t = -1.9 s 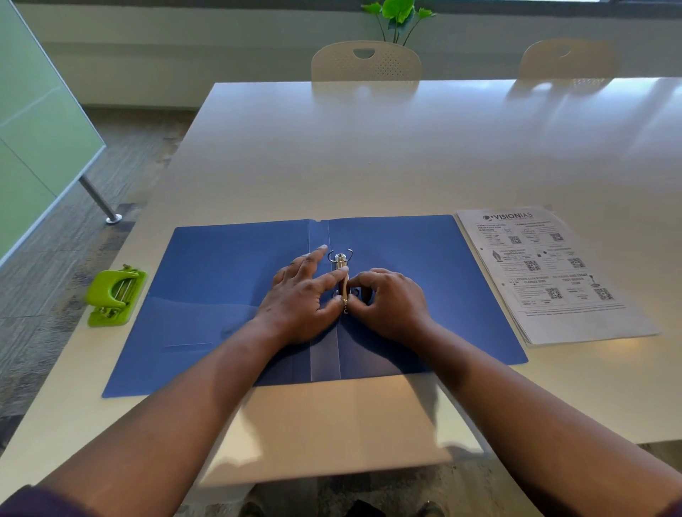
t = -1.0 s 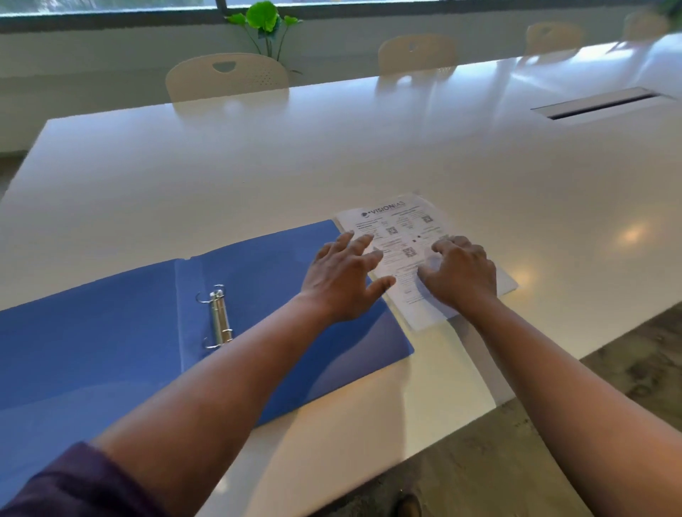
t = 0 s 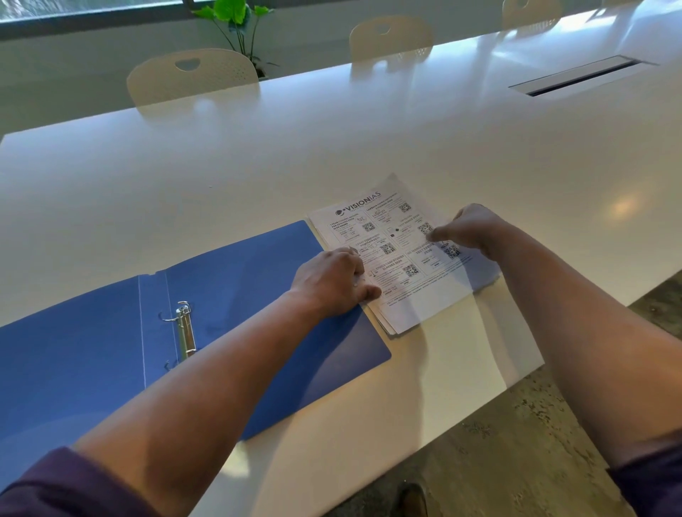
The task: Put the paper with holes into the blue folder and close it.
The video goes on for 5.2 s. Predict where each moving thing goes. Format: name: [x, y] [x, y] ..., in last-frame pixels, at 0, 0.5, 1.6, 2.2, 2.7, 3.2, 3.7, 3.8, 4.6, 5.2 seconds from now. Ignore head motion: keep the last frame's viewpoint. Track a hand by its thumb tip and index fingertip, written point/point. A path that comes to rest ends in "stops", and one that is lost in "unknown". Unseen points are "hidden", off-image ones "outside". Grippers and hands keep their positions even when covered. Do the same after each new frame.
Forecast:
stack of hole-punched printed papers: [396, 250] [396, 251] [397, 224] [289, 181] [260, 214] [251, 211] [221, 262] [217, 272] [205, 292] [223, 293]
left hand: [381, 289]/[361, 277] [381, 290]/[359, 280] [360, 271]/[349, 255] [237, 216]/[234, 202] [195, 230]/[199, 218] [202, 246]/[210, 229] [180, 288]/[188, 282] [180, 311]/[181, 304] [183, 342]/[174, 340] [161, 296]/[162, 296]
right hand: [428, 243]/[449, 238] [435, 241]/[447, 240] [450, 220]/[445, 215] [362, 210]/[357, 197] [308, 238]/[303, 213] [302, 235]/[297, 214] [267, 239]/[272, 244] [265, 248]/[265, 250] [256, 261]/[253, 263] [267, 265]/[263, 268]

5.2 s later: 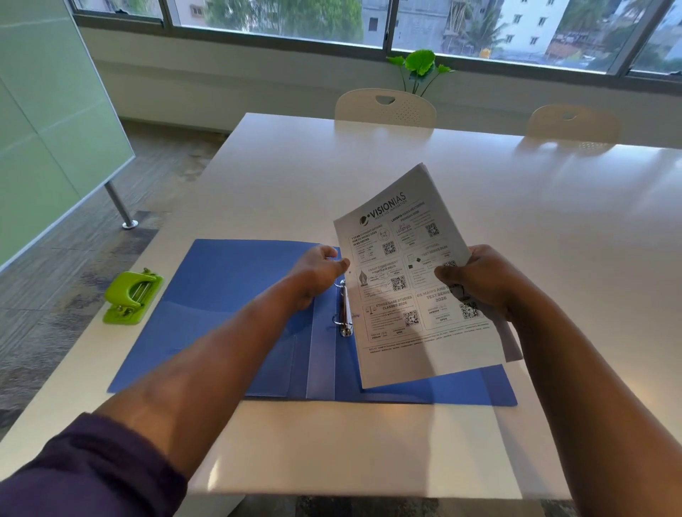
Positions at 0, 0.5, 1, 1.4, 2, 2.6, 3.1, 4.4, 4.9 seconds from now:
blue ring binder folder: [325, 314] [325, 314] [325, 314] [325, 314] [325, 314] [325, 314] [325, 314] [344, 269] [344, 268]
stack of hole-punched printed papers: [413, 281] [409, 281] [417, 284] [416, 304] [410, 316] [410, 316] [410, 316] [403, 249] [403, 251]
left hand: [347, 264]/[345, 265] [343, 269]/[347, 269] [351, 269]/[346, 268] [346, 271]/[343, 267] [336, 298]/[337, 287] [336, 325]/[338, 330] [347, 332]/[342, 323] [369, 265]/[364, 258] [378, 276]/[360, 253]
right hand: [444, 276]/[440, 277] [438, 273]/[431, 272] [447, 279]/[440, 276] [444, 297]/[441, 288] [370, 312]/[367, 299] [357, 325]/[361, 333] [357, 324]/[359, 331] [445, 283]/[481, 280] [446, 283]/[458, 270]

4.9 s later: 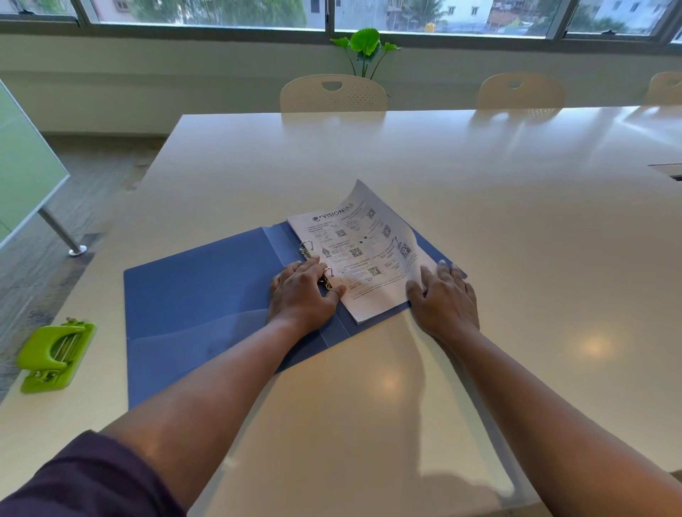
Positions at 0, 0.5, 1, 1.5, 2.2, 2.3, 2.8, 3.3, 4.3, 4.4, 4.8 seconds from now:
stack of hole-punched printed papers: [365, 252] [358, 253] [363, 256] [355, 258] [360, 257] [359, 256] [361, 257] [358, 258] [328, 268] stops
left hand: [342, 283]/[320, 259] [344, 284]/[324, 262] [264, 224]/[290, 241] [236, 260]/[236, 271] [213, 277]/[219, 282] [213, 278]/[219, 280] [213, 277]/[219, 280] [214, 277]/[212, 275] [225, 284]/[232, 287] [223, 283]/[230, 287] [206, 277]/[218, 273]
right hand: [414, 279]/[425, 263] [405, 231]/[403, 235] [337, 265]/[336, 267] [352, 261]/[356, 268] [401, 281]/[434, 278] [406, 280]/[438, 277] [423, 280]/[441, 267] [402, 215]/[396, 217] [271, 335]/[274, 335] [273, 332]/[275, 335] [263, 322]/[273, 326]

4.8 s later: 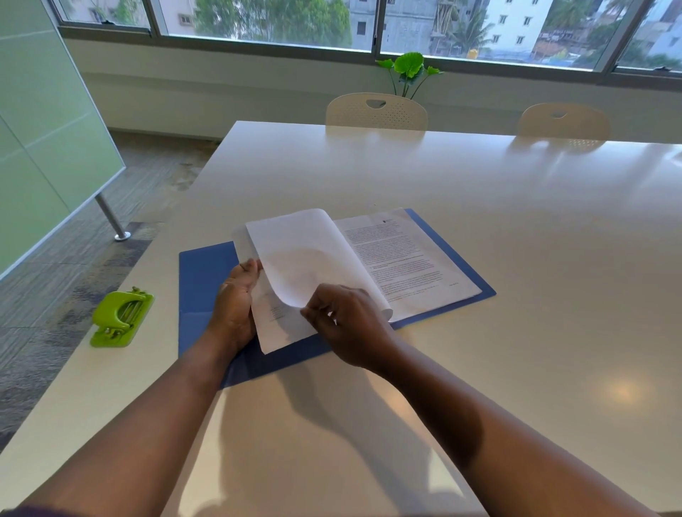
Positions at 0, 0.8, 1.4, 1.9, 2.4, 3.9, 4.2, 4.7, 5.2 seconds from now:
stack of hole-punched printed papers: [369, 265] [364, 267] [358, 272] [355, 272] [356, 272] [348, 273] stops
left hand: [255, 264]/[265, 262] [249, 254]/[273, 264] [247, 266]/[266, 262] [241, 262]/[267, 262] [245, 262]/[265, 263] [255, 265]/[265, 267] [245, 264]/[260, 262] [245, 268]/[263, 264] [257, 278]/[264, 270]
right hand: [305, 308]/[313, 314] [298, 308]/[303, 310] [432, 281]/[457, 270] [445, 294]/[473, 289] [463, 275]/[470, 282] [332, 283]/[330, 287] [430, 276]/[450, 262] [451, 295]/[476, 295] [459, 293]/[470, 291]

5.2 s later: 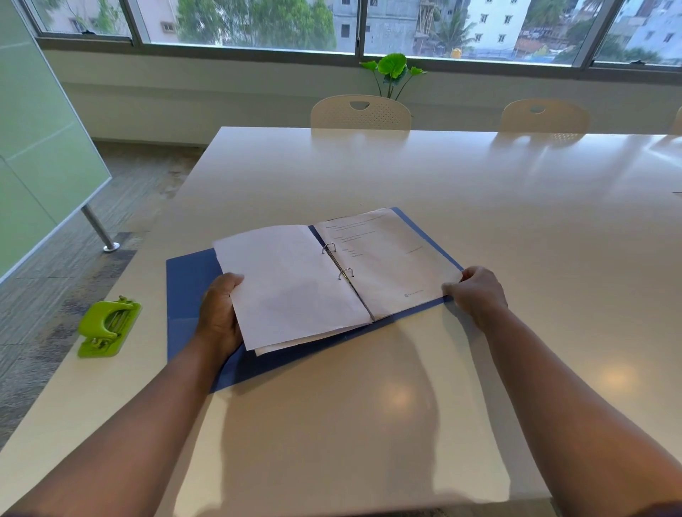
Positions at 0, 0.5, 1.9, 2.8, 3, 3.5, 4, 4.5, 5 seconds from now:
stack of hole-punched printed papers: [338, 274] [332, 271] [324, 277] [318, 275] [302, 282] [289, 282] [287, 285] [286, 285] [299, 237]
left hand: [244, 281]/[251, 274] [248, 289]/[243, 278] [242, 282]/[252, 275] [243, 280]/[240, 276] [242, 283]/[225, 267] [234, 264]/[248, 263] [249, 282]/[247, 273] [252, 285]/[250, 269] [255, 223]/[282, 227]
right hand: [445, 287]/[455, 285] [384, 231]/[387, 238] [419, 291]/[455, 281] [402, 227]/[404, 235] [356, 245]/[362, 253] [277, 321]/[278, 319] [318, 302]/[333, 277] [306, 343]/[318, 288] [348, 276]/[338, 252]

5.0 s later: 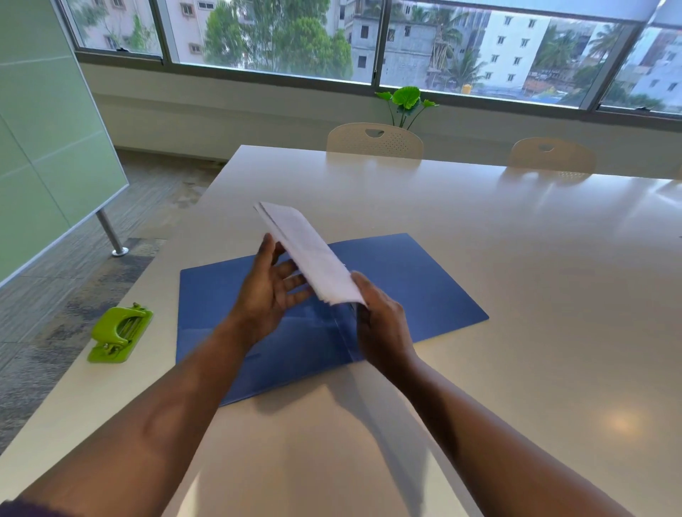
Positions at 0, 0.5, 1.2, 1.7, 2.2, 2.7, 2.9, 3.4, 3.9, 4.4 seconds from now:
stack of hole-punched printed papers: [313, 257] [387, 252] [403, 269] [401, 281] [398, 284] [398, 303] stops
left hand: [274, 241]/[298, 247] [360, 291]/[349, 273] [367, 297]/[354, 270] [369, 302]/[359, 284] [370, 306]/[359, 284] [356, 321]/[352, 292] [356, 321]/[349, 287] [272, 273]/[241, 267] [251, 269]/[204, 280] [210, 254]/[198, 255]
right hand: [360, 299]/[351, 275] [410, 284]/[409, 269] [421, 300]/[431, 291] [422, 306]/[433, 290] [460, 295]/[492, 270] [434, 307]/[461, 301] [439, 301]/[468, 304] [434, 307]/[465, 310] stops

